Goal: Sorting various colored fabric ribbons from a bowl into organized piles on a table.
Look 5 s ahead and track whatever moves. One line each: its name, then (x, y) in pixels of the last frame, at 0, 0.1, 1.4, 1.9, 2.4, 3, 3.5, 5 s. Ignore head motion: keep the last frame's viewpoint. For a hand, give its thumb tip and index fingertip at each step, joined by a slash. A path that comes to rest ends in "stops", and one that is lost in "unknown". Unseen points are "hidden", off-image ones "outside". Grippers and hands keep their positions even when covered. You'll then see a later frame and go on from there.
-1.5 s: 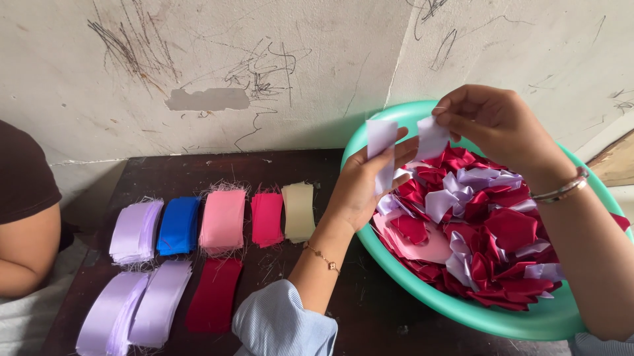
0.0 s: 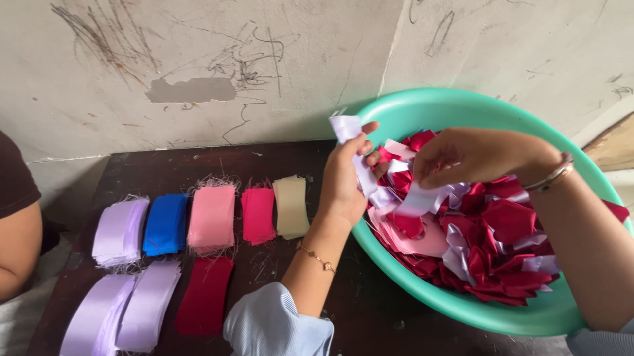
bunch of lavender ribbon strips: (355, 148) (354, 152) (369, 155) (367, 156) (363, 154) (369, 154) (368, 155) (368, 162)
left hand: (362, 139)/(376, 123) (358, 137)/(374, 124) (382, 136)/(398, 136) (379, 140)/(396, 137) (374, 134)/(393, 130) (376, 136)/(396, 129) (381, 146)/(396, 134) (384, 139)/(400, 139)
right hand: (426, 186)/(421, 189) (435, 175)/(424, 177) (418, 174)/(412, 173) (438, 156)/(427, 150) (419, 212)/(412, 188) (440, 187)/(431, 189) (426, 158)/(421, 143) (409, 221)/(401, 189)

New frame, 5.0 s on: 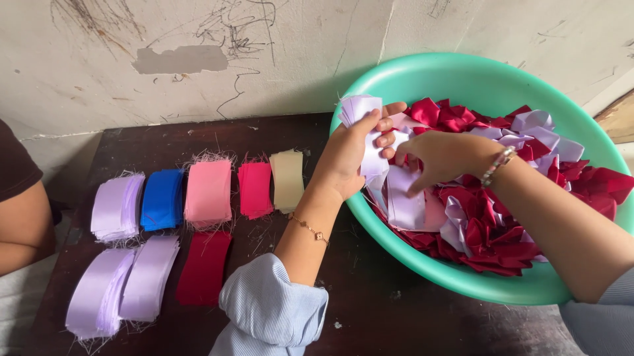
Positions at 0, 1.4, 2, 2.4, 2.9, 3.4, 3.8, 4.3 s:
bunch of lavender ribbon strips: (367, 132) (364, 128) (363, 123) (357, 125) (356, 127) (373, 131) (380, 134) (366, 129)
left hand: (384, 106)/(401, 106) (374, 103)/(398, 101) (341, 86)/(388, 98) (359, 101)/(379, 94) (356, 101)/(384, 96) (378, 103)/(414, 116) (388, 114)/(414, 124) (394, 108)/(408, 120)
right hand: (410, 196)/(403, 163) (392, 166)/(396, 163) (392, 140)/(391, 128) (415, 133)/(407, 126) (413, 157)/(405, 147) (419, 139)/(400, 128) (414, 139)/(422, 151) (420, 172)/(415, 158)

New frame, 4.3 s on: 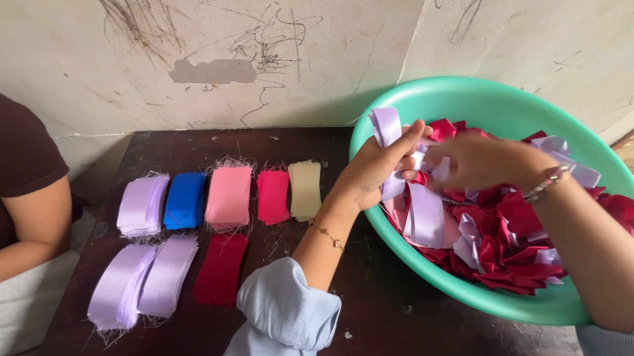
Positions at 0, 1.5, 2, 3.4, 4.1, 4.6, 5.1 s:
bunch of lavender ribbon strips: (389, 143) (392, 147) (390, 144) (410, 141) (400, 141) (397, 137) (396, 133)
left hand: (418, 125)/(430, 137) (418, 127)/(434, 135) (407, 126)/(427, 125) (436, 131)/(425, 135) (403, 125)/(428, 123) (416, 132)/(426, 135) (412, 122)/(431, 133)
right hand: (437, 187)/(431, 173) (440, 205)/(443, 194) (443, 188)/(430, 168) (430, 159)/(451, 171) (443, 198)/(444, 188) (430, 123)/(441, 130) (458, 114)/(444, 125)

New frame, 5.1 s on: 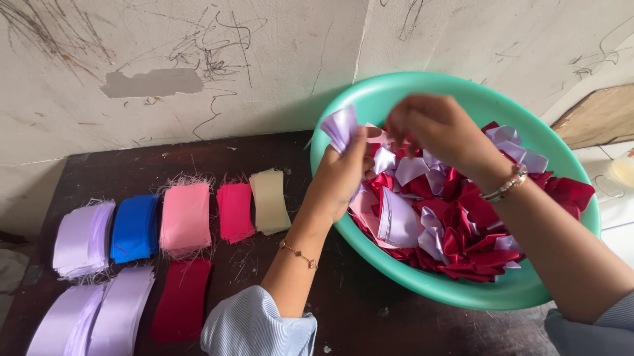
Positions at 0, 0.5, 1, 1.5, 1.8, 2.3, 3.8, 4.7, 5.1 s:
bunch of lavender ribbon strips: (344, 138) (346, 147) (352, 145) (346, 143) (347, 143) (342, 147) (339, 145) (356, 151) (341, 152)
left hand: (357, 127)/(379, 136) (357, 133)/(379, 135) (367, 112)/(375, 129) (352, 133)/(375, 125) (356, 136)/(377, 130) (349, 121)/(379, 128) (357, 121)/(374, 128) (383, 137)/(390, 150) (345, 122)/(374, 129)
right hand: (401, 115)/(390, 127) (398, 215)/(385, 193) (392, 173)/(375, 157) (402, 147)/(391, 152) (388, 225)/(375, 201) (381, 221)/(365, 208) (397, 203)/(384, 174) (377, 136)/(383, 134) (377, 218)/(388, 198)

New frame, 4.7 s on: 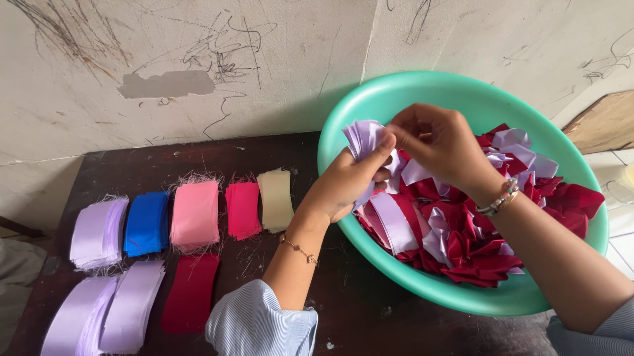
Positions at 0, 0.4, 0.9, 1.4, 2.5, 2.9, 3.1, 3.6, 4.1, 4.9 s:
bunch of lavender ribbon strips: (366, 150) (351, 151) (350, 152) (364, 152) (361, 148) (336, 142) (316, 157) (283, 237) (288, 233) (280, 230)
left hand: (394, 136)/(399, 149) (356, 121)/(384, 128) (355, 122)/(381, 128) (376, 132)/(396, 145) (364, 117)/(387, 122) (339, 113)/(368, 125) (307, 129)/(290, 93) (300, 226)/(261, 200) (308, 232)/(306, 225) (297, 242)/(273, 200)
right hand: (387, 135)/(394, 133) (384, 217)/(396, 198) (397, 187)/(393, 181) (392, 140)/(395, 134) (383, 156)/(388, 157) (373, 164)/(367, 140) (394, 171)/(369, 134) (324, 239)/(305, 223) (315, 253)/(301, 232) (310, 263)/(292, 253)

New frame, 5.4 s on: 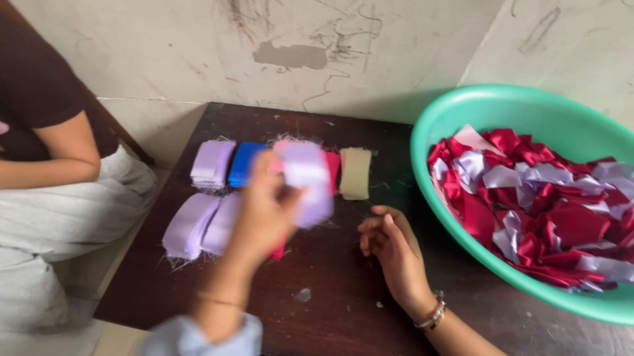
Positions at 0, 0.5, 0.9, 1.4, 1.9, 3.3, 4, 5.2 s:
bunch of lavender ribbon strips: (307, 182) (227, 217) (229, 221) (236, 218) stops
pale pink ribbon piece: (474, 138) (474, 138) (474, 138) (474, 138) (474, 138) (474, 140) (488, 124) (438, 123)
left hand: (302, 193)/(306, 183) (222, 217)/(217, 193) (221, 219)/(217, 201) (247, 226)/(224, 205) (219, 212)/(199, 192) (472, 124)/(472, 115) (470, 117)/(466, 110) (445, 108)/(462, 96)
right hand: (390, 219)/(375, 210) (391, 217)/(369, 216) (389, 217)/(365, 222) (389, 216)/(364, 222) (389, 215)/(364, 223) (484, 154)/(483, 139) (515, 116)/(508, 107) (438, 199)/(437, 192)

